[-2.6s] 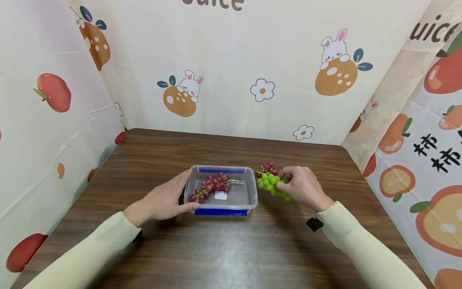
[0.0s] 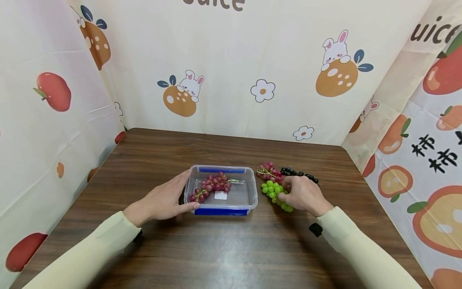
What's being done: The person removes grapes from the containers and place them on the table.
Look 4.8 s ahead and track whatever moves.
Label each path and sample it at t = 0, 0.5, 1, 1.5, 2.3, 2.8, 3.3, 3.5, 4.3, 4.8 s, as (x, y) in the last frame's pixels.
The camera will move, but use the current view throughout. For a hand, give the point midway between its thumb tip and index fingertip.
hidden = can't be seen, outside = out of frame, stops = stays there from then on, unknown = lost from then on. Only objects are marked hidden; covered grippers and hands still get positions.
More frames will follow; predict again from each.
right hand: (282, 192) (282, 190) (277, 181) (269, 179) (260, 177) (256, 176) (252, 175) (250, 175) (245, 174) (242, 174)

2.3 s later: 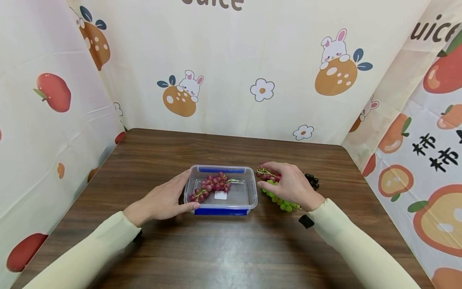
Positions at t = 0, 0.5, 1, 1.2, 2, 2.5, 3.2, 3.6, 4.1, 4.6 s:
right hand: (260, 177) (256, 175) (252, 175) (250, 175) (245, 174) (242, 174) (237, 176) (235, 176) (233, 175) (229, 177)

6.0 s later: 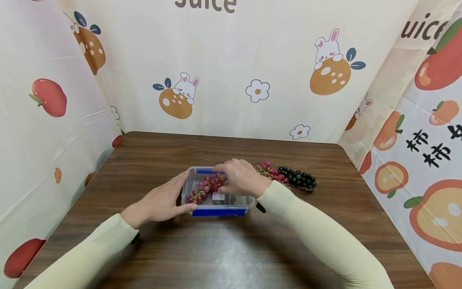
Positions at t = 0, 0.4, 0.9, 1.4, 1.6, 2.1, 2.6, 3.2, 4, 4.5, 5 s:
bunch of red grapes: (209, 186) (209, 186) (209, 186) (209, 186) (209, 186) (209, 186) (209, 186) (205, 190) (207, 194) (213, 188) (218, 183)
right hand: (214, 182) (212, 183) (209, 186) (208, 187) (208, 187) (208, 187) (205, 187) (205, 190) (211, 192) (213, 189) (215, 185)

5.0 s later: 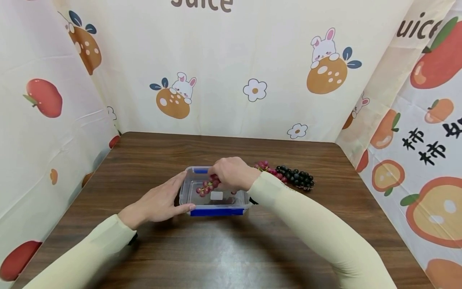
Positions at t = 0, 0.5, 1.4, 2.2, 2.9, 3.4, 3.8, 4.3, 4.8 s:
bunch of red grapes: (215, 183) (217, 181) (224, 176) (232, 173) (239, 172) (247, 172) (254, 171) (261, 172) (268, 173)
right hand: (212, 185) (216, 184) (225, 178) (235, 175) (243, 175) (250, 176) (256, 176) (262, 175) (269, 175)

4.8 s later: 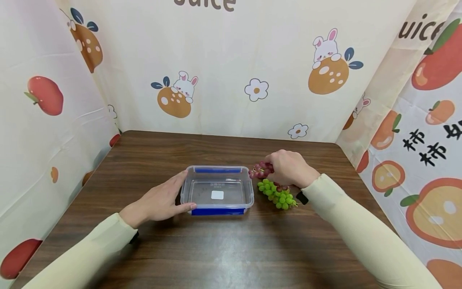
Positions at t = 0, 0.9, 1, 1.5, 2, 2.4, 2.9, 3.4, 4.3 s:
bunch of red grapes: (270, 173) (282, 176) (284, 177) (290, 179) (295, 181) (299, 183) (303, 185) (307, 189) (312, 200)
right hand: (270, 174) (282, 176) (284, 177) (285, 174) (292, 176) (297, 181) (301, 180) (306, 186) (312, 197)

